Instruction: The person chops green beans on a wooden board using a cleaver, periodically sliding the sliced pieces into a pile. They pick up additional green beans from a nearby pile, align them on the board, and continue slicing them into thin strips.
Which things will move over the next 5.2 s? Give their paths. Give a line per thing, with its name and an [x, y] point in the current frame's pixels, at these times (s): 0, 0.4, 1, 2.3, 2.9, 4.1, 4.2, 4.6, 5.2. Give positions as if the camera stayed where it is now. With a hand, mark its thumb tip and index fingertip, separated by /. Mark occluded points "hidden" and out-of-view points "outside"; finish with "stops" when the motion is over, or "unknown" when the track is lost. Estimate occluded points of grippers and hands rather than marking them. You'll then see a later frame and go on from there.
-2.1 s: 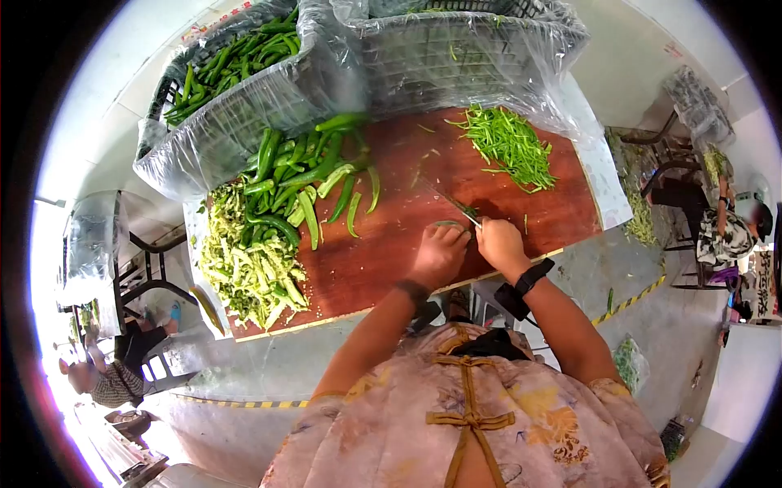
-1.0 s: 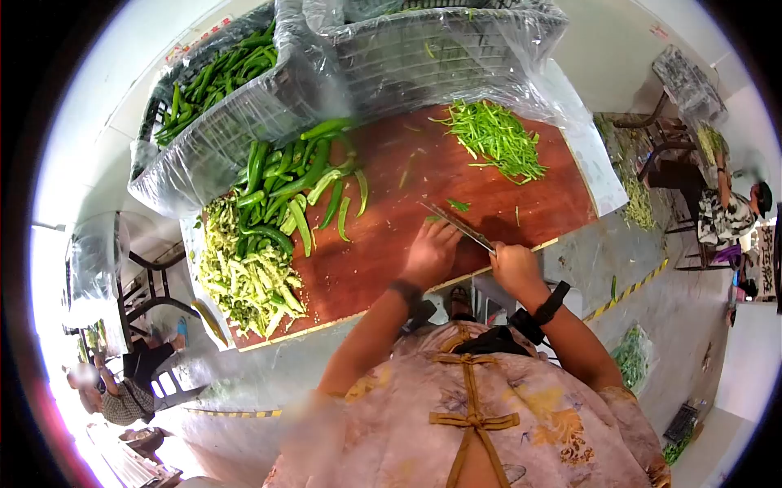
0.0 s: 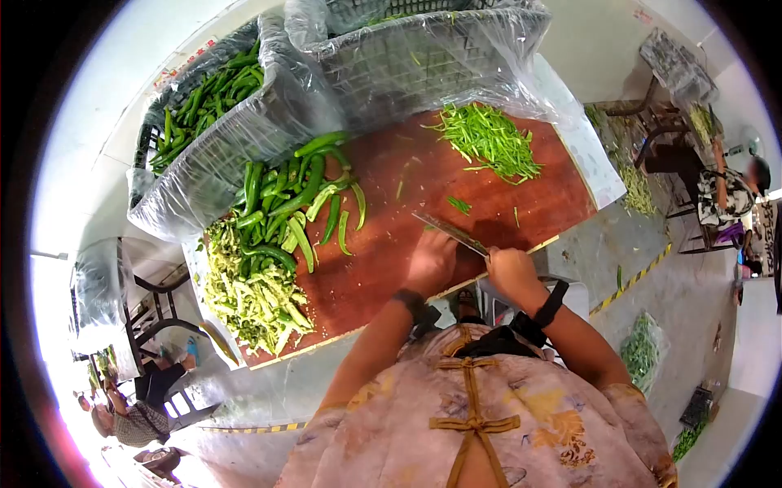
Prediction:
steel cleaver: [453, 233] [436, 222] [457, 238] [456, 219] [462, 237] [456, 231] [454, 236] [436, 224] [450, 235]
split green pod piece: [435, 227] [433, 227] hidden [451, 236] hidden [442, 230] [442, 230] [442, 229] hidden
right hand: [489, 257]/[494, 258] [472, 246]/[477, 246] [491, 262]/[497, 263] [488, 243]/[492, 241] [495, 264]/[502, 263] [485, 250]/[492, 249] [487, 259]/[494, 257] [473, 247]/[479, 249] [485, 256]/[489, 253]

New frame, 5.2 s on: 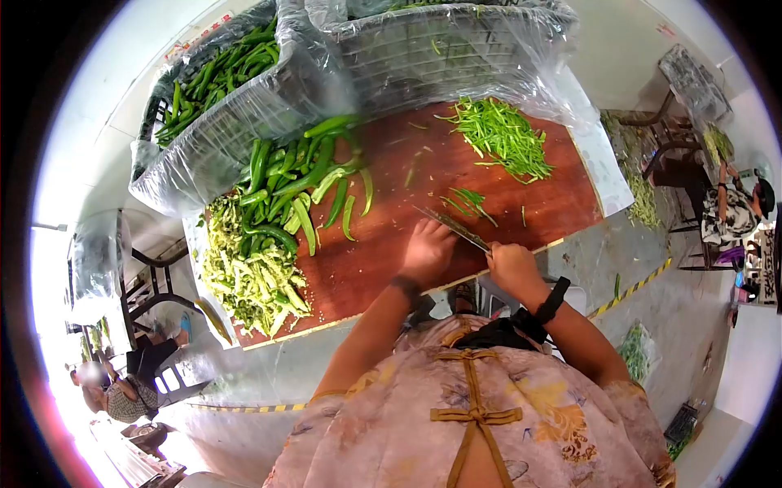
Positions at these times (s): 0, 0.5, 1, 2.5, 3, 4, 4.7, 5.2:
steel cleaver: [456, 228] [434, 205] [459, 214] [453, 227] [435, 186] [437, 191] [444, 220] [445, 219]
split green pod piece: hidden hidden [454, 226] hidden [439, 220] hidden hidden hidden
left hand: [449, 243]/[457, 233] [448, 245]/[456, 235] [446, 241]/[452, 228] [443, 240]/[449, 232] [444, 238]/[450, 228] [443, 235]/[448, 229] [437, 237]/[442, 230] [436, 236]/[440, 229]
right hand: [489, 253]/[494, 250] [457, 222]/[466, 228] [490, 241]/[496, 240] [488, 256]/[495, 256] [466, 220]/[471, 225] [464, 223]/[474, 228] [478, 249]/[487, 252] [478, 250]/[487, 252]

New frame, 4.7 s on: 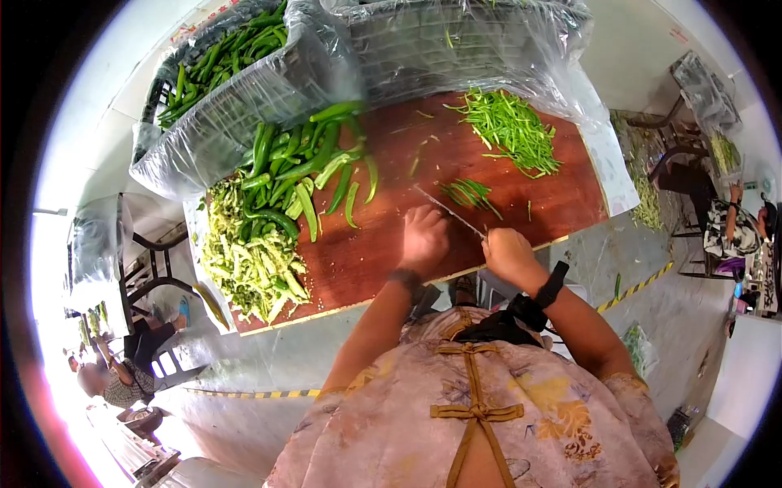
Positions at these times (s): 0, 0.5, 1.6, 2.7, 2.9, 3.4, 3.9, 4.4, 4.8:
steel cleaver: [450, 211] [450, 209] [457, 213] [449, 207] [449, 206] [452, 202] [461, 240] [492, 164] [480, 190]
bunch of thin green strips: [469, 195] [469, 195] [469, 195] [469, 195] [469, 195] [469, 195] [469, 195] [504, 158] hidden
left hand: [442, 228]/[446, 221] [441, 226]/[444, 219] [426, 219]/[436, 192] [435, 225]/[436, 216] [434, 224]/[439, 211] [433, 223]/[441, 208] [393, 220]/[393, 209] [351, 222]/[347, 216] [357, 214]/[346, 198]
right hand: [483, 242]/[491, 246] [483, 243]/[491, 245] [480, 238]/[486, 241] [480, 239]/[490, 242] [480, 239]/[490, 242] [486, 233]/[493, 236] [501, 257]/[499, 239] [520, 191]/[527, 188] [511, 219]/[518, 218]

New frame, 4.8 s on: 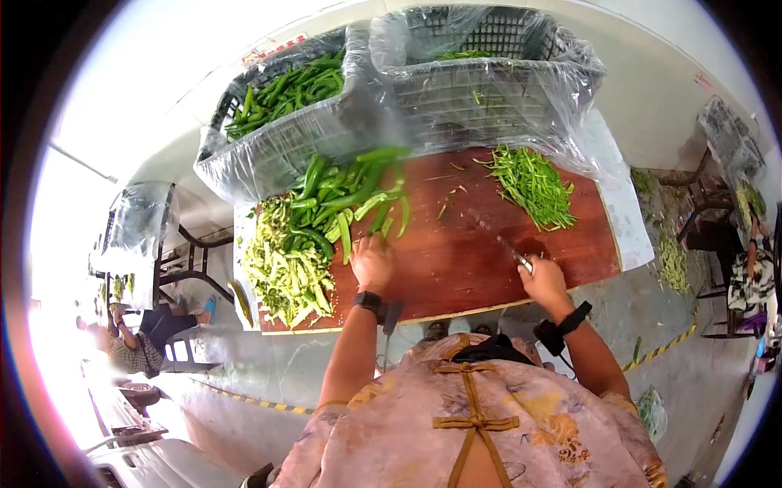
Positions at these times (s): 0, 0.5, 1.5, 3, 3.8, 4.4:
steel cleaver: [496, 237] [510, 256] [520, 263] [494, 268] [477, 252] [491, 267]
split green pod piece: [386, 228] [417, 234] [475, 245] hidden hidden hidden
left hand: [386, 246]/[379, 231] [434, 254]/[439, 244] [474, 262]/[482, 253] [484, 281]/[488, 267] stops
right hand: [521, 265]/[528, 265] [530, 283]/[535, 276] [534, 295]/[541, 291] [519, 295]/[526, 293] [506, 275]/[511, 275] [520, 293]/[525, 291]

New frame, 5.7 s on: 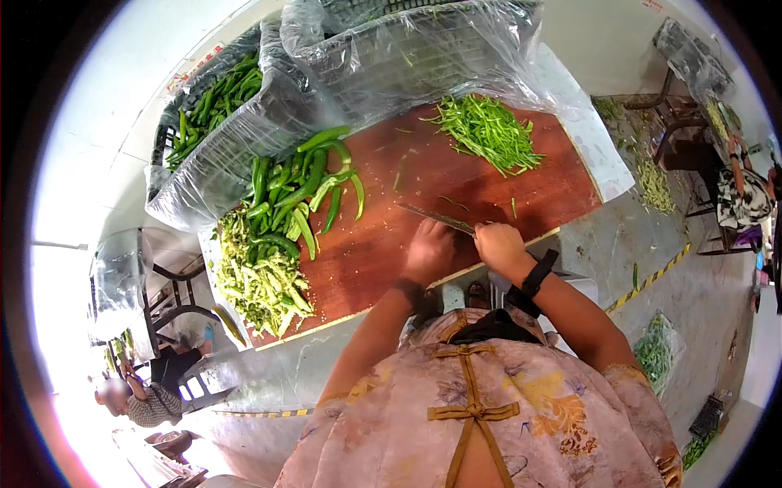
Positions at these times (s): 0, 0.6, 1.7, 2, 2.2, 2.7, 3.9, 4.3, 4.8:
steel cleaver: [440, 218] [446, 202] [452, 213] [451, 229] [450, 229] [440, 209] [441, 227] [425, 202] [428, 222]
left hand: [451, 242]/[455, 231] [448, 241]/[452, 226] [439, 242]/[444, 225] [439, 241]/[443, 228] [439, 241]/[443, 228] [439, 239]/[442, 224] [435, 243]/[439, 230] stops
right hand: [477, 235]/[483, 234] [480, 226]/[487, 227] [485, 233]/[491, 230] [490, 249]/[496, 245] [488, 248]/[494, 246] [471, 226]/[479, 226] [477, 243]/[484, 241] [454, 218]/[464, 219] [467, 239]/[472, 242]

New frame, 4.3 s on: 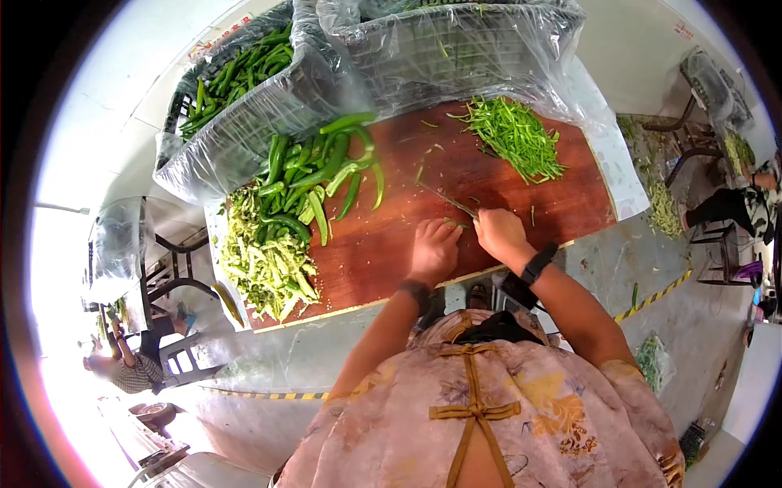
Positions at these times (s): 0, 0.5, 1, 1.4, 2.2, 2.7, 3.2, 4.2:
steel cleaver: [447, 200] [448, 221] [459, 224] [443, 218] [457, 229] [444, 204] [451, 222] [505, 193]
split green pod piece: [455, 223] hidden hidden hidden hidden hidden [451, 207] hidden
few curled green slivers: [496, 219] [496, 219] [496, 219] [496, 219] [496, 219] [496, 219] [496, 219] [526, 198]
left hand: [453, 242]/[460, 226] [452, 242]/[459, 231] [451, 242]/[455, 228] [451, 241]/[454, 233] [446, 242]/[448, 231] [446, 240]/[451, 225] [445, 241]/[449, 229] [387, 205]/[377, 187]
right hand: [475, 220]/[484, 221] [485, 242]/[489, 245] [488, 241]/[497, 241] [473, 235]/[483, 238] [491, 248]/[500, 248] [474, 223]/[483, 225] [487, 246]/[498, 246] [531, 227]/[538, 226]

